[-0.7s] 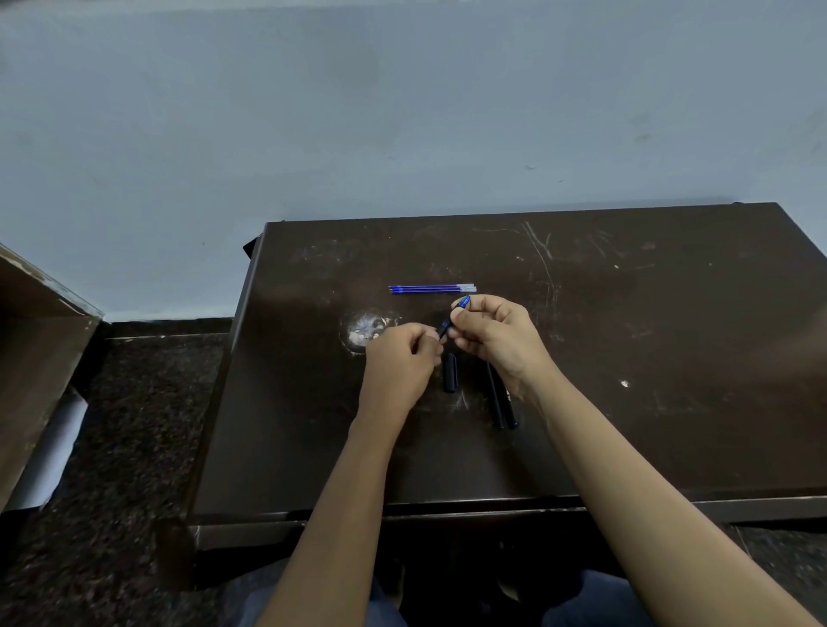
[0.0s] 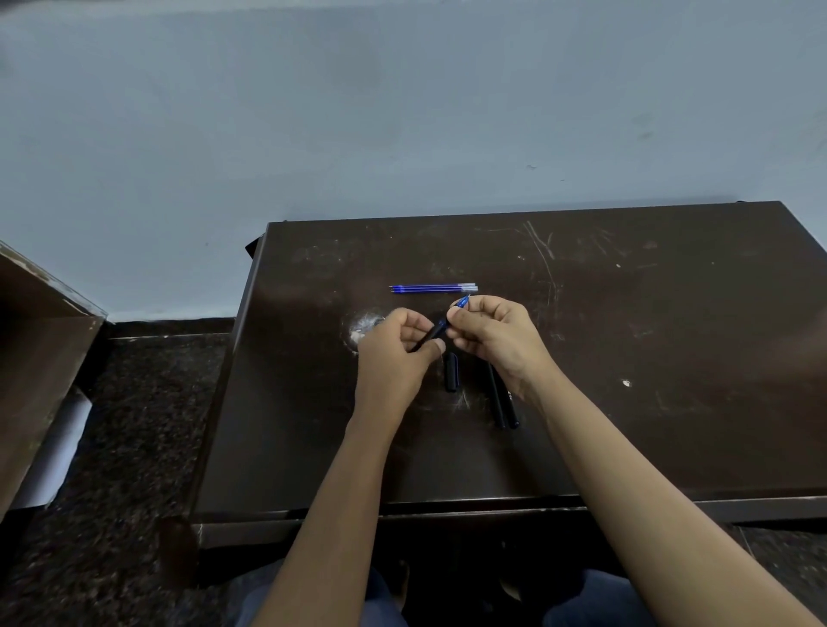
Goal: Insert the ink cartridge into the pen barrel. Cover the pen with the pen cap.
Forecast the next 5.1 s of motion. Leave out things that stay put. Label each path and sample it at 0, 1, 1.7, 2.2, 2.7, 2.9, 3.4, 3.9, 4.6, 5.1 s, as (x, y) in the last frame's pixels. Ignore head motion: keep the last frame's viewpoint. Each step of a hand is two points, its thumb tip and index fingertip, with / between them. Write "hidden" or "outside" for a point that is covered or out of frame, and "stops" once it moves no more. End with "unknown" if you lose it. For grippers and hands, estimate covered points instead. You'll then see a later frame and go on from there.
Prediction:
black pen with blue tip: (428, 336) (437, 332) (452, 343) (449, 332) (418, 333) (418, 331) (432, 337) (433, 340) (437, 346) (445, 351)
black pen cap: (451, 372) (451, 372) (451, 372) (451, 372) (446, 366) (452, 361) (487, 292) (461, 307) (465, 317) (444, 330)
black capped pen: (508, 396) (508, 396) (508, 396) (508, 396) (508, 396) (508, 396) (508, 396) (508, 396) (508, 396) (504, 376)
left hand: (438, 336)/(429, 326) (428, 325)/(429, 326) (454, 330)/(475, 345) (441, 328)/(461, 345) (415, 336)/(418, 336) (414, 341)/(420, 330) (434, 338)/(443, 323) (434, 342)/(437, 323) (439, 348)/(443, 325) (435, 354)/(443, 377)
right hand: (449, 315)/(446, 315) (449, 314)/(447, 313) (463, 302)/(440, 284) (456, 302)/(450, 293) (438, 379)/(442, 353) (446, 368)/(449, 348) (485, 289)/(502, 278) (455, 311)/(469, 296) (462, 319)/(474, 304) (495, 343)/(499, 335)

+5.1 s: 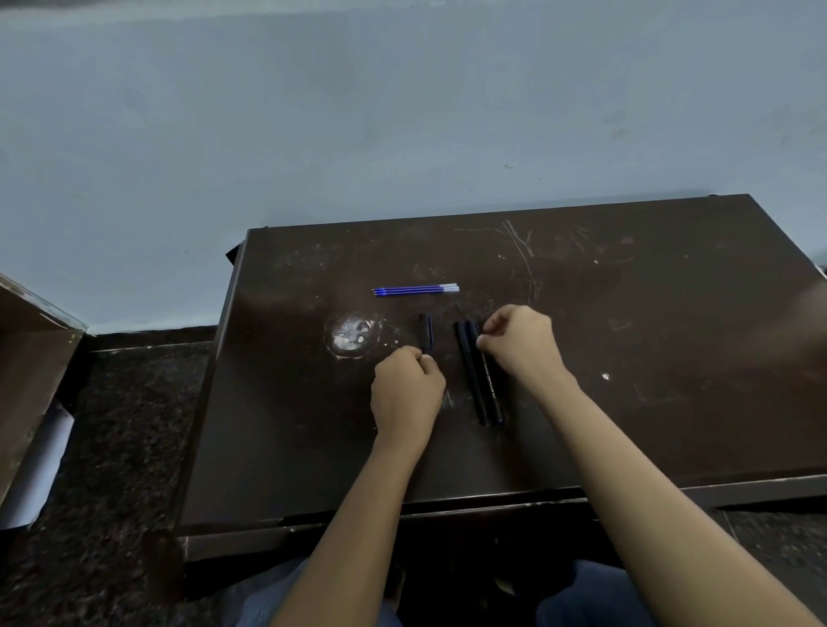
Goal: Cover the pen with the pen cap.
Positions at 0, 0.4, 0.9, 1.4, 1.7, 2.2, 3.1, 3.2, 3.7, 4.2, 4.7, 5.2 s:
black pen with blue tip: (428, 352) (438, 355) (407, 349) (397, 352) (403, 353) (400, 343) stops
black pen cap: (426, 331) (442, 341) (406, 338) (395, 339) stops
black capped pen: (469, 374) (469, 374) (410, 351) (403, 356) (409, 365) (414, 351) stops
black capped pen: (487, 374) (481, 373) (428, 369) (426, 377) stops
bunch of blue ink cartridges: (416, 290) (416, 290) (416, 290) (416, 290) (416, 290) (416, 290) (417, 293) (429, 299) (547, 335) (580, 350) stops
left hand: (420, 354)/(428, 377) (428, 359)/(420, 357) (405, 359)/(393, 359) (393, 362)/(381, 359) (402, 359)/(387, 356) (399, 356)/(377, 351) (404, 348)/(382, 341) (402, 348)/(380, 342) (408, 349)/(387, 350) stops
right hand: (479, 341)/(483, 334) (472, 358)/(482, 343) (426, 363)/(435, 347) (422, 362)/(431, 346) (424, 361)/(433, 344) (432, 352)/(443, 339) (438, 290)/(424, 288) (449, 297)/(436, 294) (563, 340)/(554, 338) (585, 357)/(587, 354) (584, 352)/(580, 349) (583, 352)/(582, 348)

